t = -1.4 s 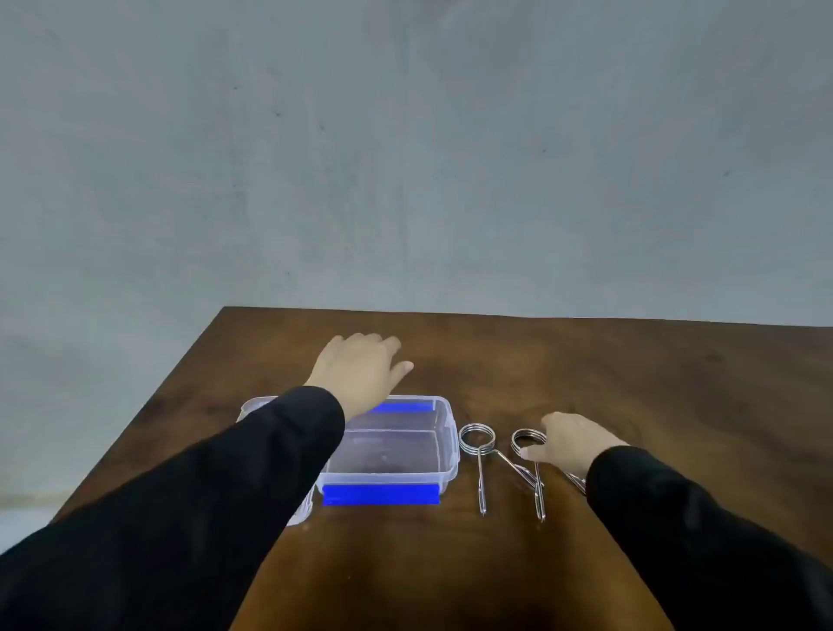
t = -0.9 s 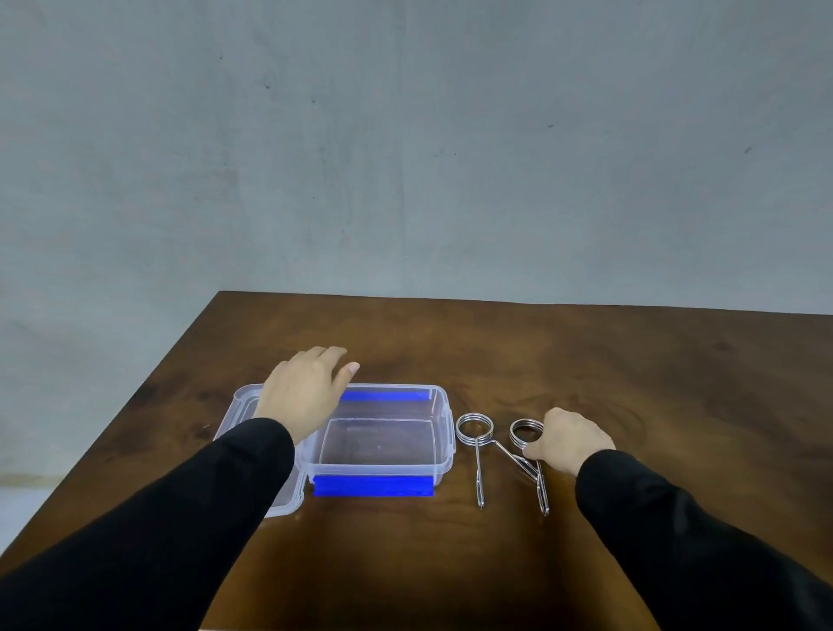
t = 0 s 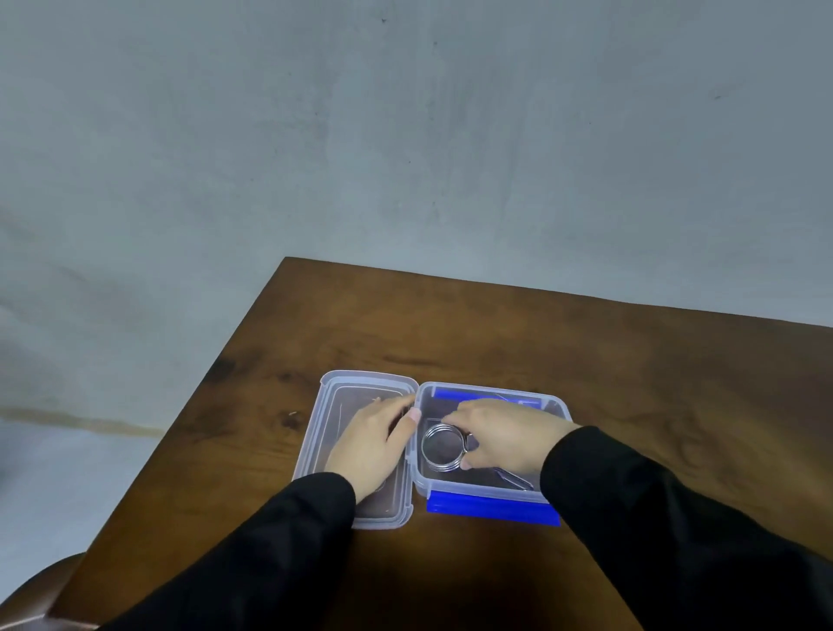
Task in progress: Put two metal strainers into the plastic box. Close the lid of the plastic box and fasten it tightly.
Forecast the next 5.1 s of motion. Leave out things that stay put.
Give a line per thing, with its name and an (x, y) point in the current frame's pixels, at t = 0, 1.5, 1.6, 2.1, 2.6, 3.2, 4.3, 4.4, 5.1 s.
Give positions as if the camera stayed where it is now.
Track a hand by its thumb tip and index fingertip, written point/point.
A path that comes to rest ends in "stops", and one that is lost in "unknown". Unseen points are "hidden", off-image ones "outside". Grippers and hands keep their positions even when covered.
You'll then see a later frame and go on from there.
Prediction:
clear plastic lid: (355, 445) (355, 445) (355, 445) (355, 445) (355, 445) (355, 445) (355, 445) (355, 445) (351, 400)
coiled metal strainer: hidden (608, 464) (609, 461) (606, 373) (466, 441) (462, 447) stops
left hand: (415, 407)/(416, 393) (418, 408)/(421, 400) (418, 407)/(418, 399) (414, 406)/(417, 399) (415, 408)/(415, 396) (414, 408)/(416, 397) (391, 396)/(398, 399) (389, 437)/(379, 440) (352, 453)/(349, 465)
right hand: (457, 458)/(444, 433) (595, 493)/(612, 453) (599, 487)/(612, 451) (597, 407)/(594, 353) (479, 458)/(452, 417) (474, 462)/(448, 422) (533, 392)/(521, 379) (547, 406)/(548, 381) (563, 426)/(550, 409)

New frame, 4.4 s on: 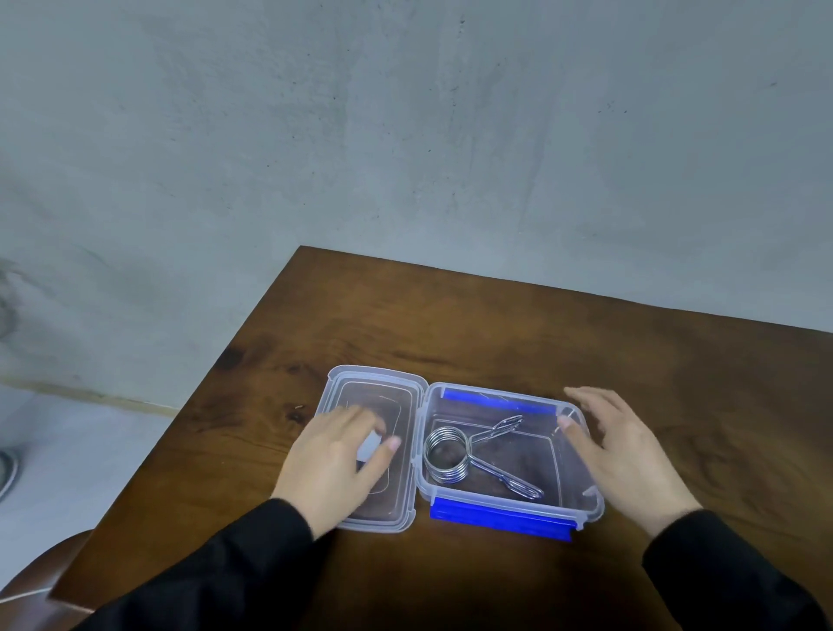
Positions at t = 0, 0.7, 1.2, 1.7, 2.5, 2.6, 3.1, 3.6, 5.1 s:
clear plastic lid: (366, 445) (358, 399) (526, 381) (516, 442) (507, 447) (504, 446) (504, 446) (503, 440) (507, 439)
left hand: (393, 439)/(383, 441) (354, 455)/(351, 465) (418, 352)/(445, 364) (441, 411)/(446, 396) (445, 417)/(431, 386) (440, 414)/(430, 385) (450, 411)/(432, 381) (468, 385)/(443, 367) (454, 512)/(449, 463)
right hand: (561, 415)/(564, 387) (577, 435)/(564, 416) (615, 391)/(594, 362) (593, 435)/(589, 434) (581, 436)/(569, 416) (576, 434)/(568, 422) (578, 421)/(559, 421) (557, 389)/(547, 421) (560, 532)/(558, 486)

